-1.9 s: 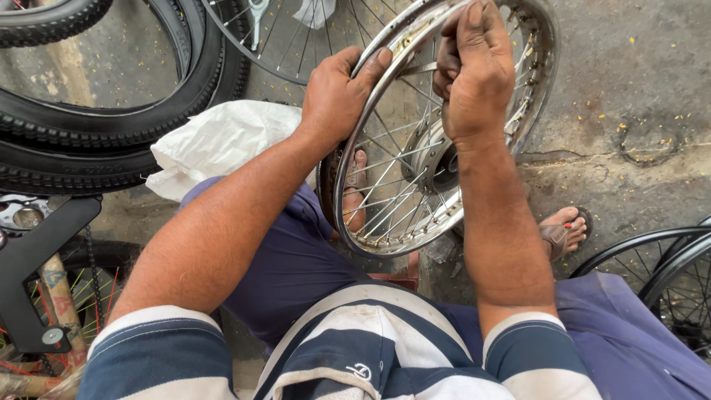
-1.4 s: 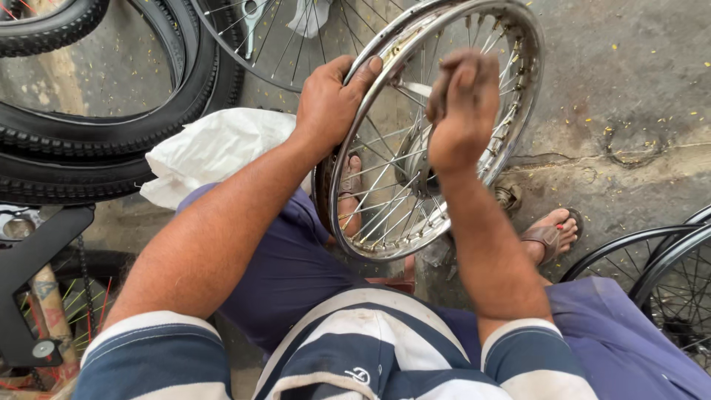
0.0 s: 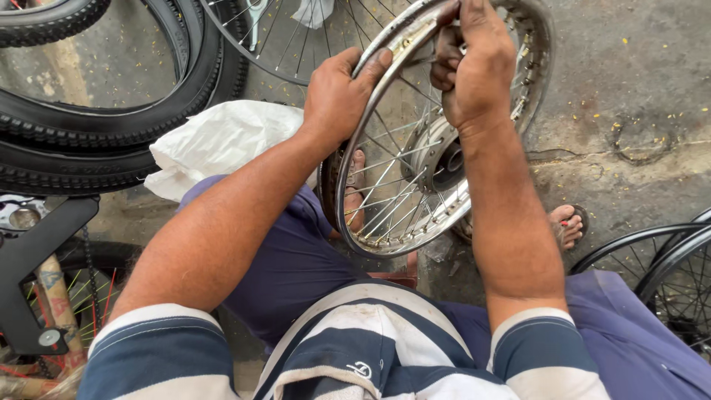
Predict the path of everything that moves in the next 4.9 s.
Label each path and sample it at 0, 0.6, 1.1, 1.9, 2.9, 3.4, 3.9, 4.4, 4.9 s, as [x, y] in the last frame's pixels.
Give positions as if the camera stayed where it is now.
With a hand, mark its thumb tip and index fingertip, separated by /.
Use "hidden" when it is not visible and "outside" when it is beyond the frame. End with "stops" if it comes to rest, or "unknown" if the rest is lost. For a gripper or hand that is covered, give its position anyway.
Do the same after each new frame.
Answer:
chrome spoked wheel with drum hub: [435, 126] [437, 126] [487, 185] [518, 254] [471, 147] [459, 129] [453, 118] stops
small metal spoke wrench: [431, 60] [432, 92] [564, 174] hidden [539, 161] [485, 88] [438, 84] [416, 107] [422, 77]
left hand: [388, 54]/[370, 82] [383, 48]/[371, 79] [500, 144]/[484, 138] [499, 272]/[507, 238] [459, 75]/[430, 73] [409, 62]/[394, 65] [380, 63]/[374, 67] [380, 64]/[374, 68] [381, 64]/[376, 72]
right hand: [482, 3]/[456, 25] [441, 83]/[437, 73] [647, 150]/[589, 158] [613, 240]/[593, 230] [514, 180]/[535, 149] [512, 77]/[513, 58] [462, 64]/[452, 56] [431, 109]/[421, 118] [455, 45]/[443, 48]

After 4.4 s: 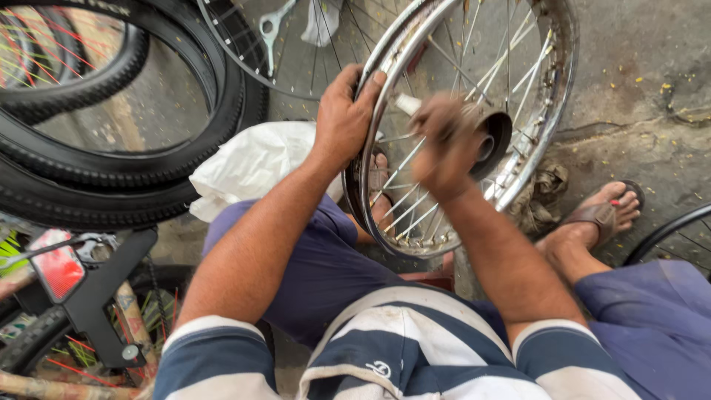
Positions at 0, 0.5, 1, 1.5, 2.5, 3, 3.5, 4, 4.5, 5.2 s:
small metal spoke wrench: [420, 109] [426, 76] [428, 80] [397, 119] [428, 77] [386, 116] [424, 78] [432, 76] [423, 98] [432, 80]
right hand: [435, 108]/[427, 118] [455, 38]/[443, 44] [463, 60]/[451, 54] [389, 122]/[392, 114] [461, 34]/[448, 29] [376, 116]/[380, 111] [459, 24]/[444, 21] [465, 32]/[451, 27] [420, 92]/[414, 88] [464, 47]/[453, 32]

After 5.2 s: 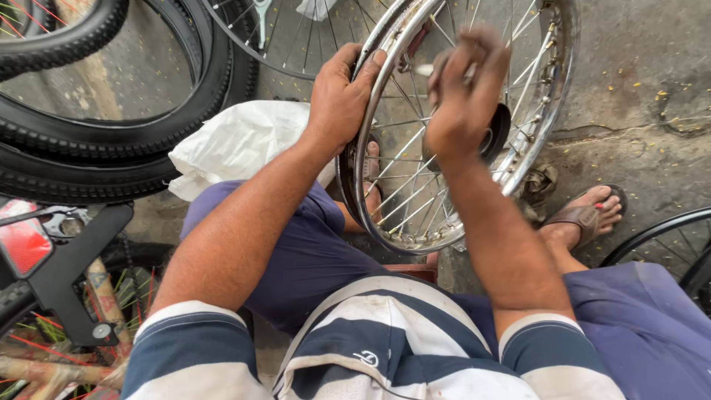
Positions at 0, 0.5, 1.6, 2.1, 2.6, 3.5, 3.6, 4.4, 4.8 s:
small metal spoke wrench: [433, 70] [422, 64] [434, 60] [414, 98] [395, 106] [434, 65] [427, 62] [421, 68] [425, 61]
right hand: [471, 37]/[460, 20] [455, 9]/[446, 5] [472, 21]/[460, 15] [396, 94]/[402, 83] [381, 96]/[385, 86] [470, 35]/[461, 27] [467, 10]/[457, 9] [452, 26]/[440, 18] [463, 7]/[449, 8]

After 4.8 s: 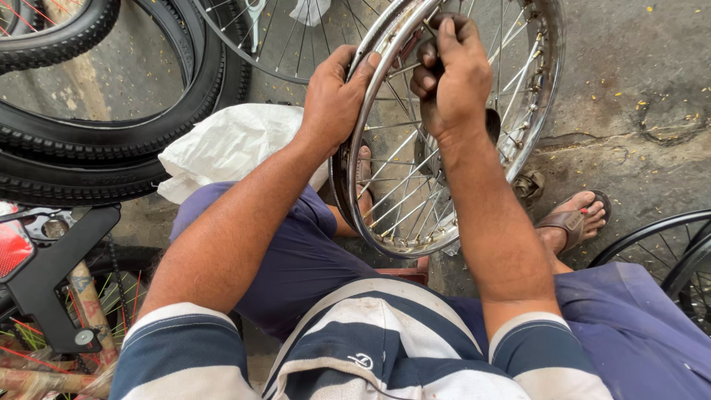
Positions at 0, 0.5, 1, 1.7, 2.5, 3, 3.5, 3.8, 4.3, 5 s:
small metal spoke wrench: [416, 67] [423, 68] [424, 93] [413, 65] [381, 108] [417, 67] [427, 74] [429, 63] [424, 109] [387, 120]
right hand: [452, 15]/[439, 16] [461, 32]/[450, 25] [432, 82]/[427, 81] [449, 14]/[433, 20] [370, 125]/[370, 115] [453, 33]/[433, 36] [470, 43]/[453, 40] [472, 17]/[455, 20] [438, 104]/[429, 95] [364, 136]/[370, 125]

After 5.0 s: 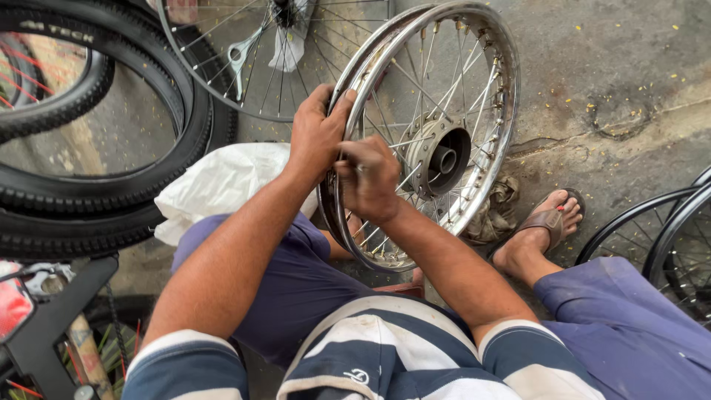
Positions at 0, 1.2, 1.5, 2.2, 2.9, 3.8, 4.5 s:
chrome spoked wheel with drum hub: [420, 137] [425, 155] stops
small metal spoke wrench: [360, 139] [425, 103] [418, 102] [402, 113] [401, 100] [402, 95] [395, 103]
left hand: [352, 92]/[348, 100] [366, 92]/[365, 120] stops
right hand: [342, 155]/[345, 145] [435, 109]/[439, 86] [433, 95]/[427, 83] [430, 102]/[421, 100] [420, 73]/[414, 71] [425, 62]/[418, 60] [398, 115]/[400, 111]

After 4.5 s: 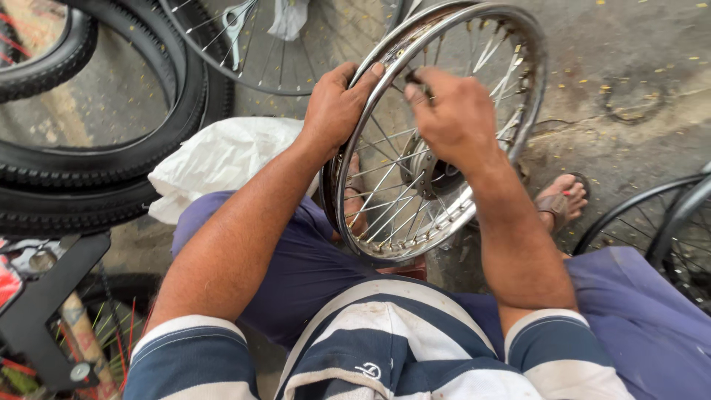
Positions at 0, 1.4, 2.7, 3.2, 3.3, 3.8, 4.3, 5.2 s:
chrome spoked wheel with drum hub: [433, 132] [424, 133] [437, 103] stops
small metal spoke wrench: [409, 78] [435, 76] [407, 63] [409, 56] [407, 52] [407, 77] [398, 81] [418, 71]
left hand: [379, 67]/[371, 91] [397, 92]/[378, 45] [364, 63]/[360, 58] stops
right hand: [411, 91]/[413, 87] [471, 56]/[467, 44] [423, 44]/[413, 38] [439, 30]/[427, 24] [443, 10]/[432, 7] [416, 75]/[414, 73] [386, 72]/[395, 62] [425, 71]/[432, 66]

